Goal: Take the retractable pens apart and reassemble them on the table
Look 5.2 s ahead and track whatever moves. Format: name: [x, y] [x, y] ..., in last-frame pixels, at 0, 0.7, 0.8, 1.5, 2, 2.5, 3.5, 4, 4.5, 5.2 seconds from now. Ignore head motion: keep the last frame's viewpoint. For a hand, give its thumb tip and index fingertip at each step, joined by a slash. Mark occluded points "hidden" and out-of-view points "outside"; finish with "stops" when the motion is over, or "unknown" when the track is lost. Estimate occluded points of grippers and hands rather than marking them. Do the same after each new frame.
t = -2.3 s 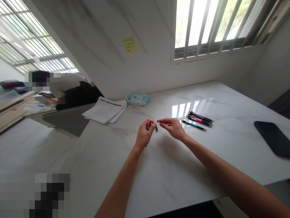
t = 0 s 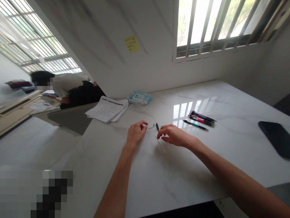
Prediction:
teal pen barrel: hidden hidden hidden hidden hidden hidden hidden [148, 140] [148, 130] [162, 119]
thin white pen refill: [160, 144] [159, 144] [160, 144] [158, 143] [165, 137] [163, 132] [160, 132] hidden hidden [160, 132]
left hand: [147, 126]/[148, 125] [148, 128]/[151, 126] [149, 129]/[152, 127] [150, 130]/[153, 129] [150, 130]/[152, 127] [154, 130]/[153, 129] [155, 130]/[155, 127] [146, 116]/[148, 122] [142, 116]/[145, 118] [156, 120]/[155, 120]
right hand: [164, 138]/[157, 140] [162, 145]/[159, 148] [162, 145]/[159, 148] [164, 145]/[158, 148] [169, 138]/[164, 141] [167, 135]/[162, 136] [164, 135]/[159, 135] [150, 143]/[153, 137] [154, 134]/[154, 133] [167, 116]/[166, 116]

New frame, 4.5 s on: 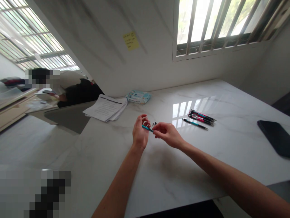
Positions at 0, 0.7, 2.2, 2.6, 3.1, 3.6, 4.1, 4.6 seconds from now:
teal pen barrel: [148, 129] [163, 117] [162, 125] [162, 127] [160, 128] [157, 127] stops
left hand: [142, 115]/[144, 117] [155, 119]/[155, 119] [152, 129]/[155, 127] [154, 128]/[155, 128] [154, 128]/[155, 127] [153, 128]/[155, 127] [148, 129]/[151, 119] [149, 128]/[152, 117]
right hand: [154, 133]/[153, 132] [167, 115]/[165, 115] [168, 132]/[164, 131] [165, 133]/[161, 133] [162, 134]/[158, 134] [159, 134]/[156, 133] stops

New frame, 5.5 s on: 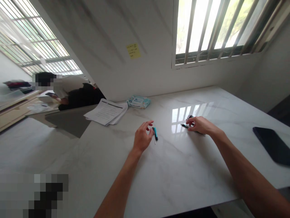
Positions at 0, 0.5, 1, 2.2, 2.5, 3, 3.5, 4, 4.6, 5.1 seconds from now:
teal retractable pen (barrel): [190, 128] [164, 134] [162, 129] [161, 132] [160, 132] [144, 123] [146, 124] [159, 133] [162, 131] [162, 132]
black pen grip section: hidden hidden [168, 125] [166, 129] [164, 129] [147, 118] [149, 119] [164, 132] [166, 127] [166, 127]
silver pen tip cone: hidden hidden [171, 123] [169, 125] [168, 125] [162, 133] [159, 127] stops
left hand: [152, 129]/[154, 122] [155, 124]/[165, 130] [162, 131]/[165, 127] [163, 131]/[166, 132] [162, 129]/[164, 135] [147, 121]/[148, 122] [149, 123]/[147, 123] [164, 133]/[164, 134] [163, 131]/[161, 139] [163, 131]/[162, 138]
right hand: [188, 127]/[186, 124] [168, 134]/[162, 135] [174, 119]/[178, 128] [169, 125]/[170, 132] [169, 125]/[169, 127] [165, 133]/[162, 134] [161, 126]/[158, 124] [163, 127]/[171, 135] [165, 130]/[167, 129] [167, 128]/[163, 120]

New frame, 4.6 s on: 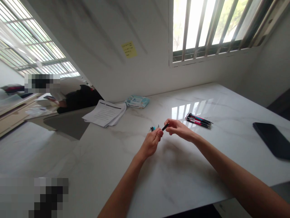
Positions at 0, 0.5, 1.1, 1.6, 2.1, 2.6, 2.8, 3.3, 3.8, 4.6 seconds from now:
teal retractable pen (barrel): [161, 131] [161, 132] [162, 132] [162, 133] [160, 136] [161, 137] [161, 137] [151, 127] [145, 126] [146, 130]
black pen grip section: [165, 127] [165, 127] [165, 129] [165, 127] [165, 124] [168, 121] [172, 117] [170, 127] [170, 130] [162, 127]
thin white pen refill: hidden hidden hidden hidden hidden [165, 127] [166, 125] [148, 117] [142, 115] [147, 116]
left hand: [162, 131]/[160, 139] [162, 131]/[162, 138] [163, 131]/[163, 139] [164, 130]/[163, 138] [163, 129]/[164, 137] [163, 129]/[165, 138] [164, 130]/[167, 137] [150, 123]/[154, 125] [144, 120]/[146, 122] [148, 121]/[151, 124]
right hand: [164, 130]/[166, 129] [166, 128]/[162, 120] [166, 128]/[162, 119] [167, 126]/[164, 120] [164, 128]/[162, 120] [169, 123]/[167, 114] [173, 119]/[171, 109] [169, 128]/[168, 129] [172, 134]/[168, 129] [163, 132]/[159, 119]

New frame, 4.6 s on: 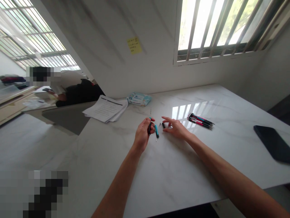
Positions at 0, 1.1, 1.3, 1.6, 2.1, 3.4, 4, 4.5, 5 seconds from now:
teal retractable pen (barrel): [149, 127] [151, 127] [152, 127] [159, 126] [151, 125] [151, 126] [154, 129] [145, 124] [145, 124]
thin white pen refill: [150, 113] [154, 115] [155, 115] [163, 118] [169, 118] [166, 134] [166, 134] [166, 135] [165, 133]
left hand: [152, 118]/[154, 122] [154, 119]/[156, 124] [155, 120]/[157, 124] [162, 124]/[163, 129] [161, 125]/[160, 128] [159, 124]/[160, 128] [163, 128]/[161, 134] [152, 122]/[152, 123] [151, 122]/[152, 123]
right hand: [164, 130]/[161, 117] [168, 126]/[162, 123] [166, 124]/[163, 123] [164, 123]/[161, 122] [168, 118]/[167, 120] [163, 130]/[162, 127] [162, 133]/[159, 129] [165, 129]/[161, 126] [164, 128]/[159, 126]

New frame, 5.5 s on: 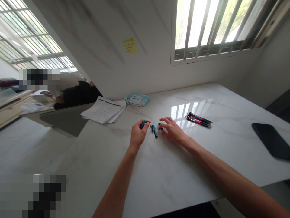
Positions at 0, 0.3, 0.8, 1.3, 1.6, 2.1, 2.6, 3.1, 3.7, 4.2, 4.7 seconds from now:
teal retractable pen (barrel): [143, 124] [143, 124] [144, 122] [154, 125] [156, 123] [165, 121] [167, 116] [168, 124] [167, 127] [165, 129] [165, 131]
left hand: [150, 123]/[150, 124] [150, 123]/[150, 124] [149, 120]/[152, 122] [156, 121]/[157, 117] [152, 120]/[150, 120] [164, 127]/[161, 126] [161, 126]/[158, 125] [155, 125]/[152, 125] [156, 124]/[154, 124] [158, 126]/[156, 126] [163, 130]/[160, 128]
right hand: [163, 130]/[159, 131] [163, 132]/[160, 133] [162, 128]/[159, 127] [155, 133]/[159, 131] [160, 124]/[162, 125] [168, 116]/[167, 116] [171, 113]/[170, 112] [173, 126]/[168, 125] [170, 130]/[166, 128] [169, 132]/[163, 131] [162, 127]/[160, 126]

